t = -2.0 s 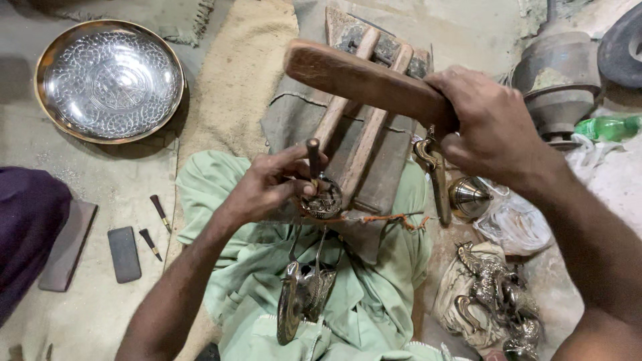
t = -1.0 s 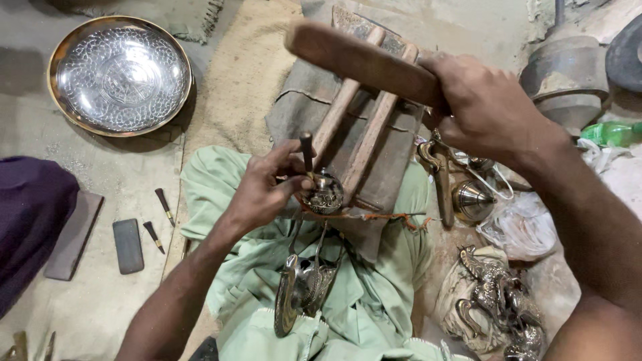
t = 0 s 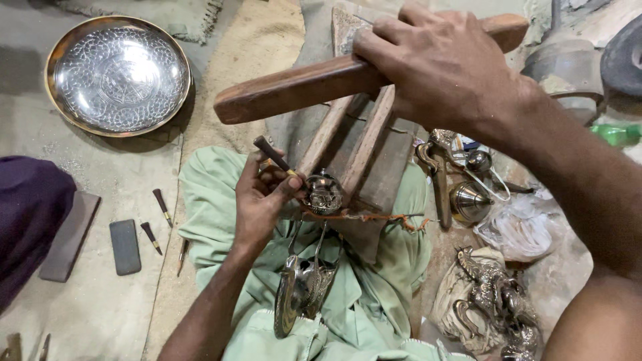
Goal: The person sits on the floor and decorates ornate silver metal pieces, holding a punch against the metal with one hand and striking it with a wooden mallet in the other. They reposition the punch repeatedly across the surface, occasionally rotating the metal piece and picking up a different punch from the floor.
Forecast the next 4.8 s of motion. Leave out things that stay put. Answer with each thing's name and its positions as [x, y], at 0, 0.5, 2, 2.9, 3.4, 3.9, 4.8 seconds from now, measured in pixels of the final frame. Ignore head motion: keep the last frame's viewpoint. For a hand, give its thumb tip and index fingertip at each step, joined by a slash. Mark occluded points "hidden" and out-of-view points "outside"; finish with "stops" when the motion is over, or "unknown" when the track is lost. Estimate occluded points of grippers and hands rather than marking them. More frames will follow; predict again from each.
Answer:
flat wooden mallet stick: [366, 70] [343, 60] [360, 59] [360, 198] [363, 246] [378, 230] [418, 121]
dark punch with yellow band: [279, 160] [284, 157] [292, 160] [261, 222] [350, 213] [334, 228] [322, 160]
engraved metal horse figurine on ball base: [308, 272] [308, 272] [308, 272] [310, 279] [331, 287] [336, 270] [321, 265]
left hand: [296, 179]/[281, 155] [300, 177]/[287, 150] [299, 183]/[293, 147] [287, 239]/[265, 210] [367, 244]/[354, 210] [353, 244]/[343, 220] [322, 181]/[317, 139]
right hand: [406, 72]/[372, 48] [416, 78]/[391, 65] [415, 98]/[390, 65] [378, 233]/[371, 209] [343, 290]/[331, 256] [358, 263]/[347, 247] [450, 132]/[441, 97]

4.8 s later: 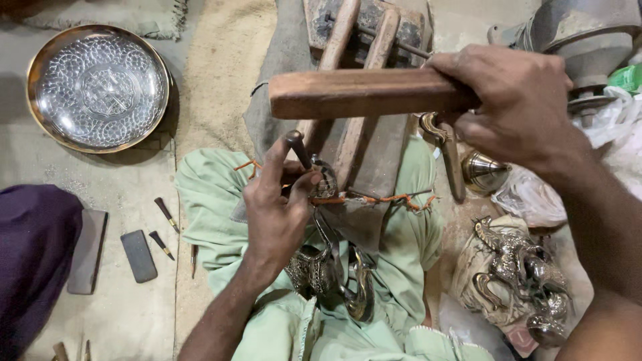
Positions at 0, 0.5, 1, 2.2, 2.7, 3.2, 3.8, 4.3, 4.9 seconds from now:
flat wooden mallet stick: [406, 91] [413, 58] [435, 125] [420, 93] [375, 67] [404, 60] [432, 106] [526, 110] [430, 94]
dark punch with yellow band: [301, 152] [304, 150] [344, 154] [291, 173] [284, 161] [291, 151] [308, 140] [348, 163] [309, 154]
left hand: [306, 175]/[290, 131] [310, 174]/[296, 130] [326, 173]/[359, 132] [304, 189]/[296, 162] [301, 173]/[277, 153] [307, 175]/[287, 139] [307, 170]/[304, 118] [326, 186]/[360, 147] [297, 174]/[308, 133]
right hand: [446, 99]/[431, 59] [478, 63]/[450, 28] [457, 153]/[456, 123] [461, 92]/[439, 64] [429, 54]/[409, 15] [457, 49]/[426, 18] [474, 141]/[461, 97] [467, 146]/[493, 127] [479, 93]/[455, 66]

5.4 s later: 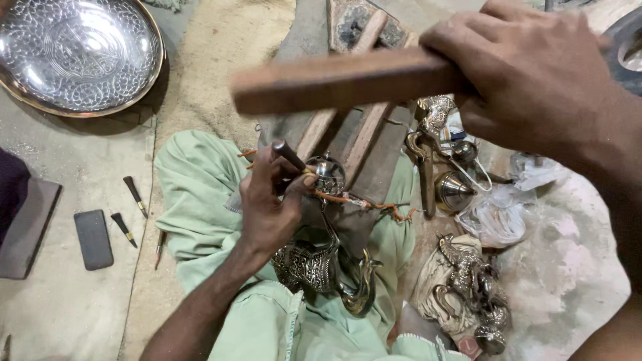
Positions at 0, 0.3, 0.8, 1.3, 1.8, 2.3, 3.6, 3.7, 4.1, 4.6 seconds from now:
flat wooden mallet stick: [401, 76] [367, 75] [427, 59] [420, 92] [448, 160] [441, 111] [391, 55] [357, 40] [416, 59] [483, 56]
dark punch with yellow band: [295, 160] [293, 157] [289, 145] [311, 142] [340, 169] [322, 151] [280, 145] [281, 144] [289, 144] [316, 149]
left hand: [309, 174]/[292, 156] [311, 173]/[289, 148] [306, 166]/[285, 133] [310, 166]/[318, 126] [315, 175]/[356, 158] [295, 166]/[326, 131] [299, 165]/[278, 135] [300, 164]/[280, 137] [302, 165]/[288, 129] [294, 165]/[325, 136]
right hand: [460, 79]/[437, 42] [454, 99]/[434, 58] [468, 66]/[436, 41] [475, 97]/[455, 71] [480, 158]/[480, 143] [479, 120]/[455, 82] [426, 55]/[403, 34] [424, 54]/[399, 28] [442, 62]/[416, 37] [462, 100]/[489, 72]

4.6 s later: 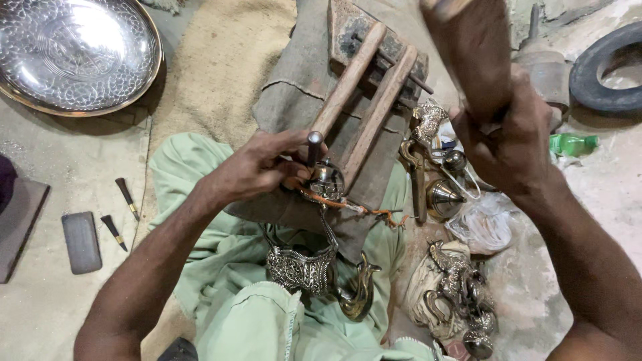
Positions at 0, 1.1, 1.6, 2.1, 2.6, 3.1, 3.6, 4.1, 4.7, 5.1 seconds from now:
flat wooden mallet stick: [481, 65] [338, 57] [363, 177] [395, 224] [365, 239] [353, 225] [431, 165] [443, 120] [451, 159] [480, 152]
dark punch with yellow band: [314, 152] [269, 150] [213, 209] [226, 261] [203, 246] [198, 192] [340, 128] [351, 146] [373, 166] [377, 167]
engraved metal horse figurine on ball base: [308, 262] [308, 262] [308, 262] [298, 283] [283, 265] [278, 225] [288, 219] stops
left hand: [291, 168]/[324, 140] [286, 174]/[269, 145] [222, 225]/[225, 217] [226, 277]/[236, 274] [211, 267]/[219, 253] [201, 210]/[201, 196] [341, 156]/[350, 121] [320, 173]/[357, 130] [342, 162]/[381, 157] [346, 197]/[380, 161]
right hand: [460, 108]/[486, 80] [392, 54]/[368, 36] [373, 255]/[378, 211] [362, 260]/[377, 236] [330, 274]/[345, 244] [326, 263]/[337, 237] [421, 201]/[444, 167] [460, 157]/[476, 118] [453, 177]/[477, 156] [444, 174]/[467, 153]

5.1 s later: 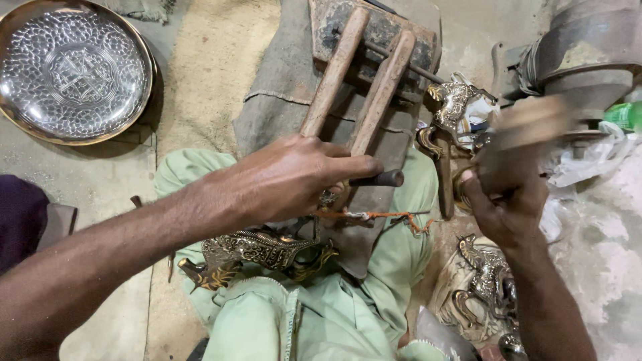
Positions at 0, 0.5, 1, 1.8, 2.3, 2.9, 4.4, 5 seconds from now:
flat wooden mallet stick: [514, 145] [459, 115] [448, 122] [459, 115] [569, 133] [471, 74] [450, 84] [463, 111]
dark punch with yellow band: [374, 179] [338, 162] [298, 135] [332, 154] [363, 169] [328, 139] [339, 139] [338, 151]
left hand: [341, 216]/[377, 171] [306, 186]/[340, 148] [299, 171]/[302, 128] [320, 169]/[340, 141] [333, 172]/[379, 157] [310, 166]/[330, 127] [320, 154]/[354, 118] [321, 163]/[356, 135]
right hand: [467, 173]/[496, 148] [501, 123]/[487, 78] [508, 123]/[481, 69] [511, 109]/[500, 83] [484, 140]/[522, 122] [501, 88]/[500, 63] [493, 99]/[495, 77] [498, 88]/[508, 67]

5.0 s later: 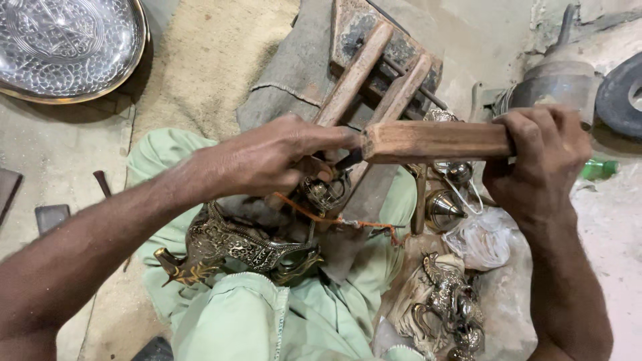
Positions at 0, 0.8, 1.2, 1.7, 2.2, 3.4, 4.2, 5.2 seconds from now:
flat wooden mallet stick: [463, 141] [446, 61] [443, 96] [292, 252] [290, 252] [418, 203] [434, 196] [404, 200]
dark punch with yellow band: [347, 160] [322, 125] [311, 125] [214, 131] [224, 220] [304, 195] [324, 184] [343, 208]
engraved metal horse figurine on ball base: [251, 244] [251, 244] [251, 244] [248, 246] [240, 284] [280, 297] stops
left hand: [328, 169]/[368, 148] [314, 160]/[321, 113] [309, 162]/[299, 113] [229, 154]/[223, 120] [253, 254]/[243, 224] [308, 214]/[311, 176] [311, 211]/[336, 165] [324, 225]/[349, 197]
right hand: [496, 127]/[511, 110] [486, 98]/[478, 54] [483, 118]/[464, 85] [284, 318]/[288, 249] [276, 323]/[272, 283] [442, 235]/[453, 195] [432, 232]/[450, 205] [415, 222]/[434, 202]

